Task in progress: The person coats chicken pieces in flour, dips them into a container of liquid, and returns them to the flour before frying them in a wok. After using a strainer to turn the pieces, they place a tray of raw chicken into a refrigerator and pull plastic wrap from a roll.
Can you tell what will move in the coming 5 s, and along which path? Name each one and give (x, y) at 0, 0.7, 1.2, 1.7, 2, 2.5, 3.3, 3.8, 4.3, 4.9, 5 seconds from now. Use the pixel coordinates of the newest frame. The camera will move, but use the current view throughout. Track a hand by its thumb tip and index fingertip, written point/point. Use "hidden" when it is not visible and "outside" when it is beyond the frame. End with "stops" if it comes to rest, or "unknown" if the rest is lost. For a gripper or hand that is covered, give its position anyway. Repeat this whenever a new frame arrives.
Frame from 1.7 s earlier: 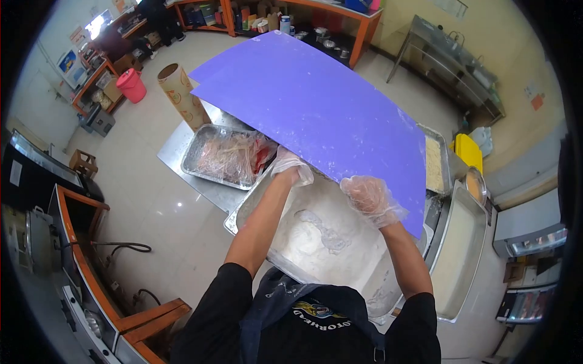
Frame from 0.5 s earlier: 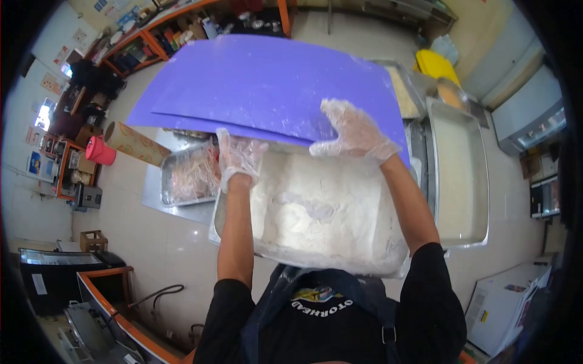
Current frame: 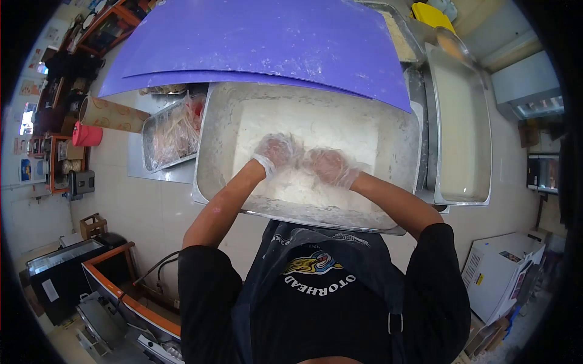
flour-coated chicken pieces: hidden (339, 164) (343, 167) (361, 170) (367, 168) (395, 167) (452, 163) (463, 180) (452, 167) (453, 166) (459, 166)
left hand: (286, 153)/(286, 147) (324, 181)/(323, 171) (313, 191)/(313, 183) (315, 161)/(317, 152) (317, 184)/(317, 183) (313, 181)/(303, 177) (359, 194)/(349, 188) (488, 169)/(481, 158) (444, 161)/(442, 159) stops
right hand: (310, 173)/(304, 161) (348, 151)/(350, 148) (357, 166)/(359, 166) (364, 175)/(365, 171) (365, 171)/(367, 165) (410, 173)/(412, 170) (449, 170)/(448, 167) (451, 180)/(450, 177) (460, 179)/(459, 178) (459, 179)/(459, 175) (464, 178)/(464, 174)

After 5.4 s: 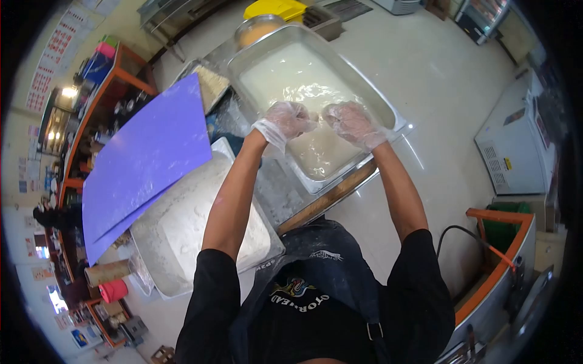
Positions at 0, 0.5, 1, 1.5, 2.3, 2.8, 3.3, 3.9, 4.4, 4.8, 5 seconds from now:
flour-coated chicken pieces: (315, 117) (196, 227) (215, 251) (200, 252) (205, 253) (208, 254) (198, 249) (211, 248) (203, 254) (201, 247) (199, 245)
left hand: (314, 126)/(303, 126) (182, 242)/(181, 226) (193, 239)/(202, 236) (173, 244)/(193, 246) (194, 264)/(192, 255) (186, 249)/(198, 252) (188, 249)/(189, 243) (211, 263)/(206, 251) (197, 258)/(189, 244) (192, 256)/(194, 246) (182, 254)/(179, 241)
right hand: (331, 119)/(331, 117) (211, 225)/(199, 206) (199, 233)/(210, 226) (198, 234)/(214, 223) (215, 264)/(210, 240) (209, 256)/(205, 246) (197, 249)/(193, 235) (217, 252)/(208, 241) (205, 251)/(193, 231) (202, 250)/(199, 241) (205, 239)/(201, 234)

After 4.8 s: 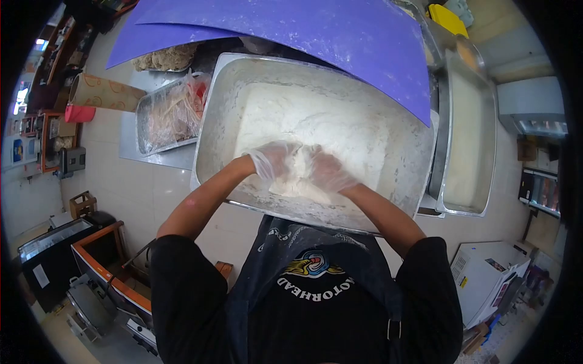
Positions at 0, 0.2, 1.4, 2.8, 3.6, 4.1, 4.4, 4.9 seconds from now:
flour-coated chicken pieces: (302, 162) (304, 159) (304, 170) (308, 164) (323, 145) (347, 156) (394, 236) (383, 357)
left hand: (285, 164)/(291, 153) (270, 152)/(274, 132) (293, 173)/(292, 153) (289, 161)/(288, 158) (280, 152)/(282, 144) (302, 155)/(310, 148) (366, 213)/(378, 202) (383, 350)/(388, 349)
right hand: (307, 169)/(306, 155) (323, 162)/(317, 150) (313, 178)/(314, 153) (318, 177)/(320, 168) (323, 150)/(328, 151) (341, 163)/(344, 160) (401, 244)/(406, 245) (368, 355)/(369, 356)

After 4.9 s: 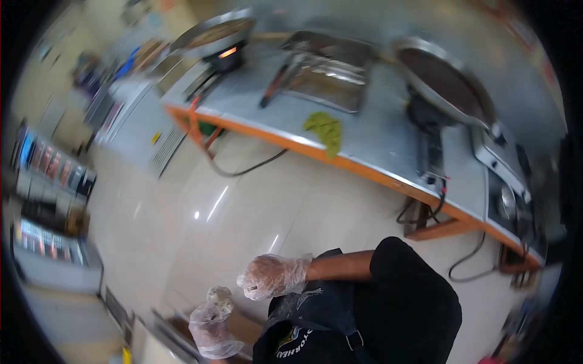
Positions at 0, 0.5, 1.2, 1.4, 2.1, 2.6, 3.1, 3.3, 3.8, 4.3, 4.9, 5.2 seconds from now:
flour-coated chicken pieces: (228, 293) (280, 165) (324, 89) (325, 82) (408, 28) (433, 65) (433, 65) (433, 65) hidden hidden hidden hidden
left hand: (230, 308)/(223, 301) (274, 181)/(269, 177) (315, 90)/(324, 81) (307, 82)/(312, 70) (281, 79)/(277, 78) (270, 90)/(265, 91) (272, 98)/(269, 94) (279, 115)/(280, 111) (291, 179)/(297, 170) (291, 185)/(287, 188) (252, 196)/(249, 196) (251, 244)/(249, 241)
right hand: (254, 291)/(253, 283) (286, 185)/(282, 159) (315, 102)/(319, 94) (323, 92)/(325, 86) (412, 16)/(414, 18) (429, 65)/(430, 69) (458, 11)/(458, 10) (429, 32)/(433, 32) (297, 186)/(300, 183) (290, 201)/(296, 184) (424, 196)/(421, 200) (436, 185)/(428, 190)

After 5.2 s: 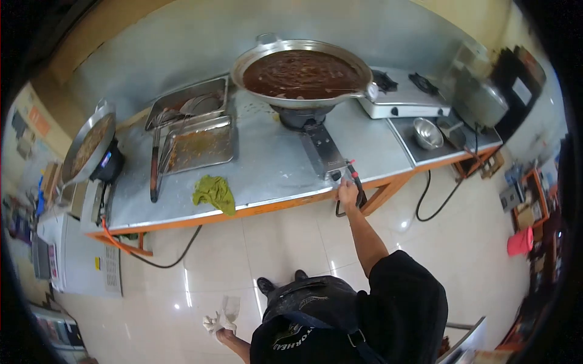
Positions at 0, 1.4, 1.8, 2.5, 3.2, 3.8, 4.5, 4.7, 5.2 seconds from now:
left hand: (219, 322)/(217, 320) (253, 342)/(253, 337) (256, 343)/(254, 338) (228, 352)/(226, 348) (108, 318)/(105, 311) (67, 285)/(65, 279) (59, 252)/(60, 249) (56, 247)/(58, 245) (60, 234)/(61, 232)
right hand: (342, 177)/(338, 186) (340, 174)/(336, 174) (340, 174)/(335, 174) (334, 180)/(339, 182) (147, 249)/(148, 248) (61, 265)/(58, 256) (56, 234)/(56, 232) (60, 230)/(60, 229) (65, 212)/(66, 211)

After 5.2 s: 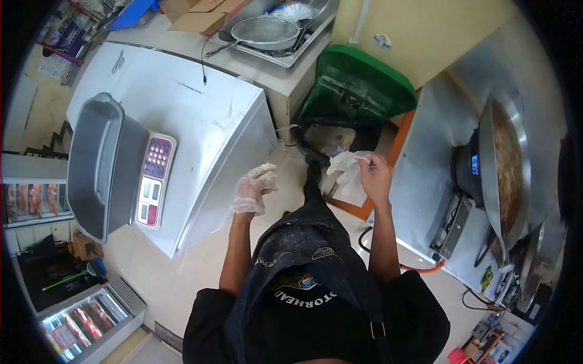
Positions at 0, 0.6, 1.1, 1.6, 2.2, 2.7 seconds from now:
left hand: (270, 177)/(273, 169) (322, 143)/(325, 141) (234, 121)/(226, 101) (312, 125)/(317, 122) (284, 196)/(281, 195) (324, 137)/(323, 130)
right hand: (365, 162)/(368, 160) (318, 131)/(320, 111) (336, 143)/(342, 143) (312, 197)/(317, 197) (336, 244)/(336, 247) (432, 235)/(430, 227)

